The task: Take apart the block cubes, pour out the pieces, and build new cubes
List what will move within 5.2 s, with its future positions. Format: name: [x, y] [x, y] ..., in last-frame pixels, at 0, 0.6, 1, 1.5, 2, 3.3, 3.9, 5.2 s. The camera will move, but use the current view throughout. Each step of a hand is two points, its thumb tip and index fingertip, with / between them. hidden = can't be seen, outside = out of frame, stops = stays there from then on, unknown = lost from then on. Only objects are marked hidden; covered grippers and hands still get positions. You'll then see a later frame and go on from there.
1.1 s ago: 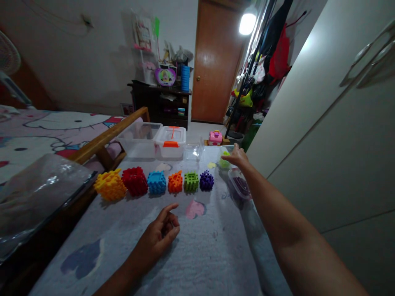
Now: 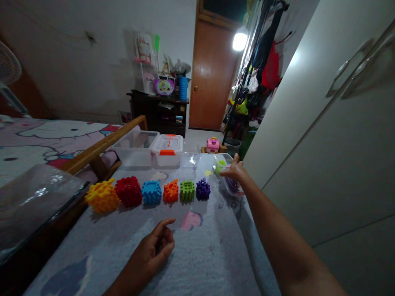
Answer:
clear plastic tray: [191, 161] [191, 161] [191, 161] [191, 160] [196, 141] [162, 259] [158, 258] [158, 258]
clear plastic tray lid: [191, 157] [191, 157] [191, 157] [191, 156] [194, 134] [215, 207] [219, 250] [209, 247]
left hand: [172, 242]/[175, 222] [196, 220]/[201, 209] [191, 216]/[196, 213] [190, 217]/[195, 213] [192, 219]/[196, 216] [150, 225]/[153, 213] [144, 223]/[146, 212] [145, 223]/[146, 213]

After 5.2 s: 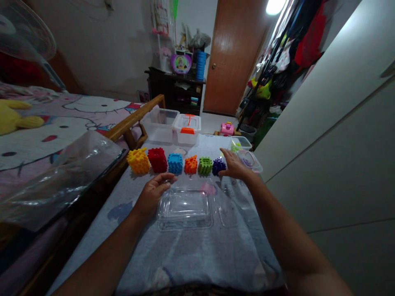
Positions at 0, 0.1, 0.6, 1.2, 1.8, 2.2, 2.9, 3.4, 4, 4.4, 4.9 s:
stack of purple block pieces: [218, 164] [218, 164] [217, 164] [217, 165] [219, 163] [224, 156] [175, 205] [176, 205] [177, 200] stops
right hand: [219, 174]/[219, 150] [218, 174]/[215, 149] [219, 175]/[216, 164] [219, 177]/[215, 165] [219, 173]/[217, 163] [221, 166]/[219, 155] [180, 209]/[179, 199] [183, 211]/[179, 197] [199, 182]/[197, 175] [219, 177]/[217, 164] [222, 173]/[221, 164]

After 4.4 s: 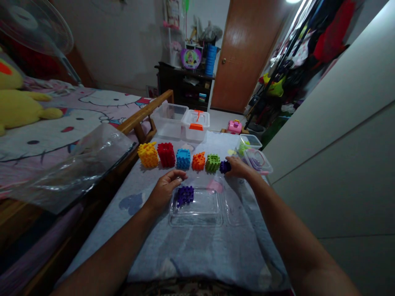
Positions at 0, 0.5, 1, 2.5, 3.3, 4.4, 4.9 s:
stack of purple block pieces: [225, 167] [230, 163] [201, 198] [201, 198] [202, 200] [207, 200] [207, 200]
right hand: [227, 175]/[225, 162] [230, 171]/[229, 162] [206, 210]/[201, 196] [202, 208]/[201, 194] [209, 201]/[208, 194] [218, 198]/[212, 186] [246, 223]/[238, 190]

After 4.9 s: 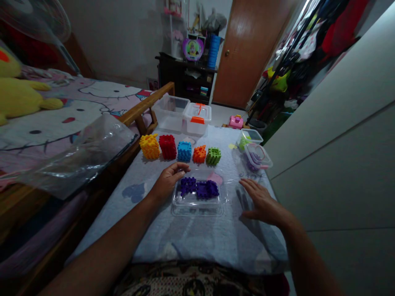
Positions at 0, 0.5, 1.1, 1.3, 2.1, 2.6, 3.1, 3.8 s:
clear plastic tray lid: [240, 198] [240, 198] [244, 199] [244, 199] hidden [181, 195] [188, 194] [197, 193]
left hand: [186, 173]/[188, 168] [186, 172]/[188, 167] [187, 172]/[188, 167] [187, 171]/[188, 167] [180, 164]/[184, 168] [181, 166]/[183, 166] [183, 169]/[185, 167] [186, 168]/[186, 169]
right hand: [244, 213]/[238, 183] [238, 217]/[232, 177] [242, 195]/[240, 178] [247, 187]/[241, 186] [247, 178]/[238, 175] [198, 200]/[193, 199] [219, 189]/[219, 182] [220, 185]/[225, 185]

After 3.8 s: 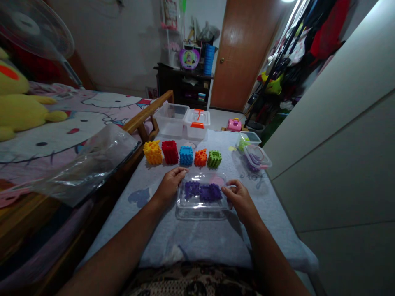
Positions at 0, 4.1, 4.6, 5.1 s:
clear plastic tray: [202, 201] [228, 142] stops
clear plastic tray lid: [202, 191] [228, 137] stops
stack of purple block pieces: [193, 190] [226, 139] stops
stack of purple block pieces: [210, 192] [227, 145] stops
left hand: [189, 171]/[189, 172] [221, 130]/[218, 131] [209, 127]/[207, 128] [193, 118]/[192, 121]
right hand: [222, 186]/[227, 186] [231, 149]/[233, 151] [234, 153]/[234, 152] [205, 127]/[205, 120]

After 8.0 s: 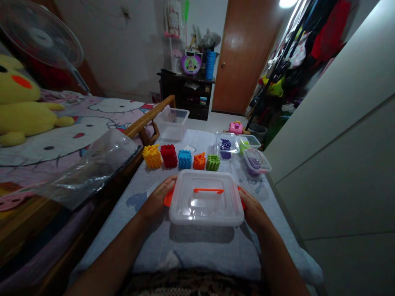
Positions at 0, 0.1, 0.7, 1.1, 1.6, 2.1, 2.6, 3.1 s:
clear box with orange latches: [206, 206] [206, 206] [196, 202] stops
clear lid with orange handle: [207, 196] [207, 196] [199, 197] [197, 195] [269, 197] [264, 208] [259, 207] [255, 207]
left hand: [177, 181]/[183, 177] [179, 183]/[182, 180] [170, 186]/[173, 177] [164, 181]/[168, 176] [173, 186]/[175, 172] [174, 184]/[177, 172] [176, 182]/[179, 171] [176, 180]/[178, 171]
right hand: [238, 190]/[228, 186] [238, 190]/[228, 188] [230, 186]/[228, 178] [206, 189]/[203, 192] [283, 199]/[279, 196] [273, 204]/[269, 204] [265, 204]/[262, 204] [257, 202]/[250, 195]

